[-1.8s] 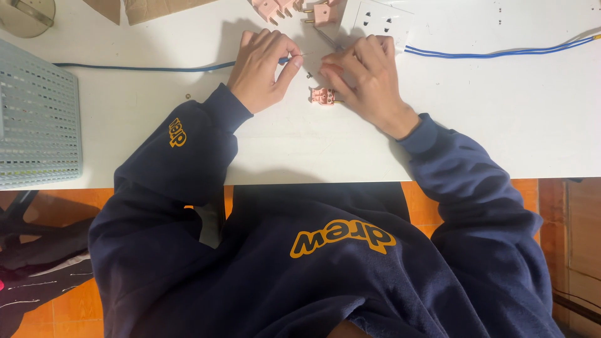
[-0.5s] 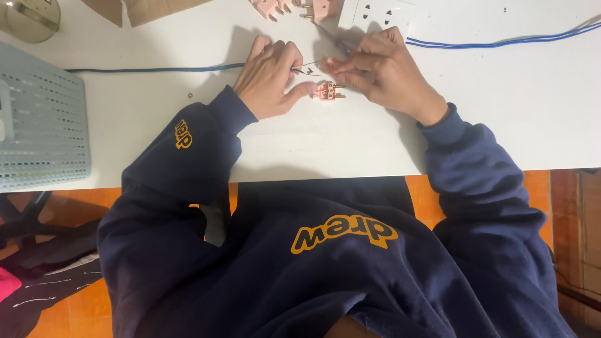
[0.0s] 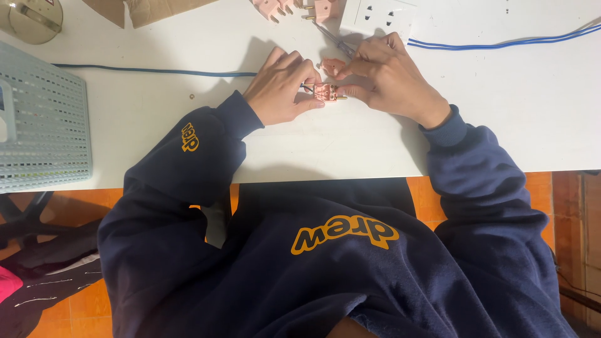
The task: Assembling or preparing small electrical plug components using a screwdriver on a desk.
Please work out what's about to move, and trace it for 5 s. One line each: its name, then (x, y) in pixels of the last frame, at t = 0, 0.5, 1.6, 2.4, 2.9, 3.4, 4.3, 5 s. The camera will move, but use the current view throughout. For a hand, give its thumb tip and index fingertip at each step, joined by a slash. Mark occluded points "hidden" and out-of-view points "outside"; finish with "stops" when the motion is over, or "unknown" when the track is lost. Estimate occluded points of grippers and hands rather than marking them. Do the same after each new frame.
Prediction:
clear-handled screwdriver: (338, 43) (345, 49) (383, 36) (374, 44) (375, 47) (361, 59) (350, 72) (343, 80)
left hand: (323, 104)/(312, 84) (288, 55)/(278, 69) (335, 100)/(334, 78) (333, 99)/(333, 85) (333, 98)/(332, 86) (333, 98)/(332, 86) (334, 98)/(324, 90) (332, 103)/(326, 89)
right hand: (338, 92)/(341, 75) (354, 62)/(360, 50) (389, 31)/(384, 13) (378, 41)/(376, 22) (377, 43)/(379, 26) (367, 58)/(365, 40) (360, 72)/(346, 47) (351, 73)/(347, 59)

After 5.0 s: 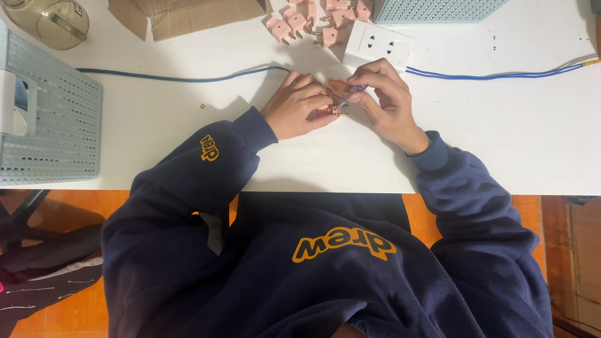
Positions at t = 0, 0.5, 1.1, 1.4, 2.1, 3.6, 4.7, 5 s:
right hand: (356, 92)/(352, 79) (355, 96)/(350, 73) (350, 97)/(345, 87) (357, 96)/(354, 77) (354, 97)/(349, 80) (348, 101)/(344, 86) (353, 97)/(347, 73) (355, 96)/(348, 72)

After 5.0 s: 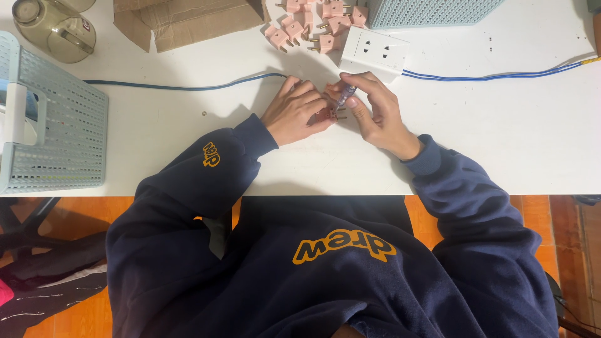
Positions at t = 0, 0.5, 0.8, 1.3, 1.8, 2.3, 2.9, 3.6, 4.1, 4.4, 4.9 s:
clear-handled screwdriver: (344, 98) (345, 97) (345, 96) (343, 94) (362, 82) (370, 62) (360, 63) (344, 71) (340, 74) stops
left hand: (333, 120)/(326, 109) (332, 120)/(326, 109) (333, 121)/(327, 109) (334, 121)/(325, 110) (334, 115)/(328, 108) (318, 94)/(316, 83) (311, 92)/(310, 80) (308, 91)/(307, 68) (280, 70)/(268, 80) (287, 68)/(277, 81) (311, 91)/(305, 95)
right hand: (350, 99)/(343, 75) (350, 98)/(343, 74) (343, 103)/(345, 75) (347, 98)/(346, 71) (368, 83)/(381, 55) (376, 65)/(395, 50) (365, 65)/(382, 56) (355, 79)/(350, 73) (344, 84)/(347, 78) (341, 85)/(346, 76) (319, 91)/(321, 87)

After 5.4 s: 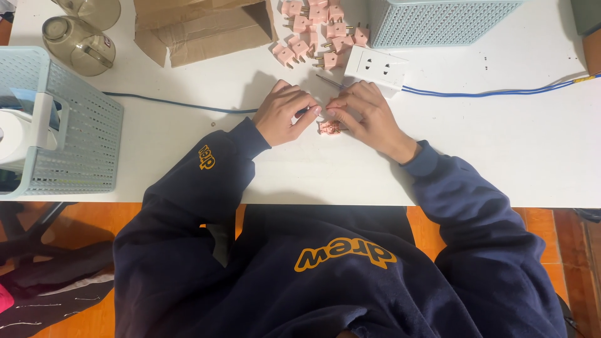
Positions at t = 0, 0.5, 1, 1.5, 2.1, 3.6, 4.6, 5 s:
dark blue cable with stripped ends: (207, 108) (207, 109) (208, 108) (209, 109) (208, 109) (214, 102) (214, 104) (219, 102)
right hand: (327, 112)/(330, 106) (328, 109)/(331, 106) (330, 108)/(333, 104) (331, 106)/(334, 103) (332, 105)/(334, 106) (332, 111)/(331, 110) (331, 111)/(331, 112) (342, 105)/(343, 97)

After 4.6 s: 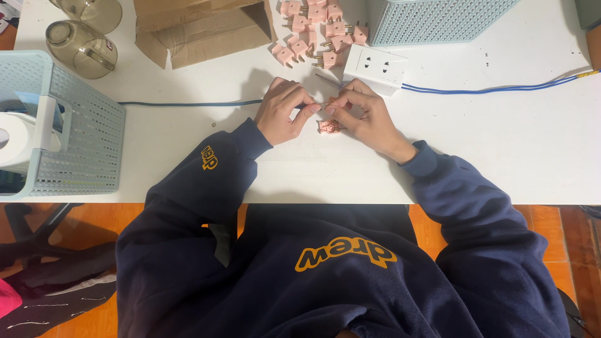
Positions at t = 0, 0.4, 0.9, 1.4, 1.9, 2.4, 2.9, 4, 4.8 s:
brass plug pin: hidden (341, 118) (340, 118) (338, 118) (337, 116) (331, 112) (328, 111) (327, 111) (340, 96)
left hand: (319, 106)/(310, 107) (318, 105)/(309, 102) (327, 136)/(316, 115) (327, 133)/(315, 116) (324, 130)/(313, 119) (326, 118)/(311, 114) (321, 111)/(312, 115) (315, 110)/(307, 116) (309, 95)/(302, 107)
right hand: (329, 110)/(329, 111) (341, 104)/(341, 96) (343, 123)/(343, 115) (341, 124)/(339, 117) (338, 120)/(343, 114) (333, 114)/(339, 109) (327, 115)/(330, 113) (326, 114)/(329, 109) (341, 100)/(342, 97)

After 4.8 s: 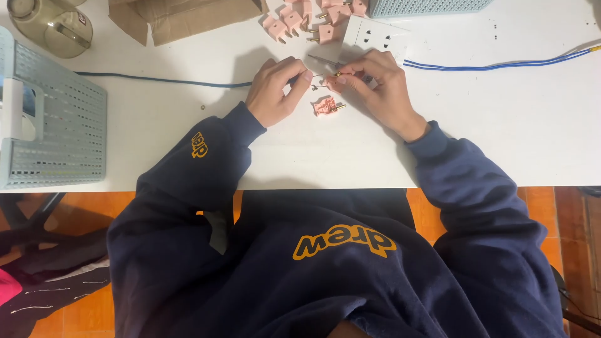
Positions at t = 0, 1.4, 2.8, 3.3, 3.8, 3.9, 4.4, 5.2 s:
brass plug pin: (339, 74) (333, 86) (330, 94) stops
left hand: (306, 73)/(298, 86) (315, 84)/(303, 95) (318, 114)/(321, 85) (317, 110)/(323, 90) (317, 109)/(321, 95) (317, 109)/(322, 95) (317, 109)/(322, 97) (314, 105)/(318, 95)
right hand: (340, 78)/(342, 75) (333, 90)/(329, 82) (328, 96)/(330, 88) (326, 99)/(331, 90) (329, 97)/(333, 91) (329, 97)/(333, 91) (331, 98)/(334, 93) (336, 98)/(332, 95)

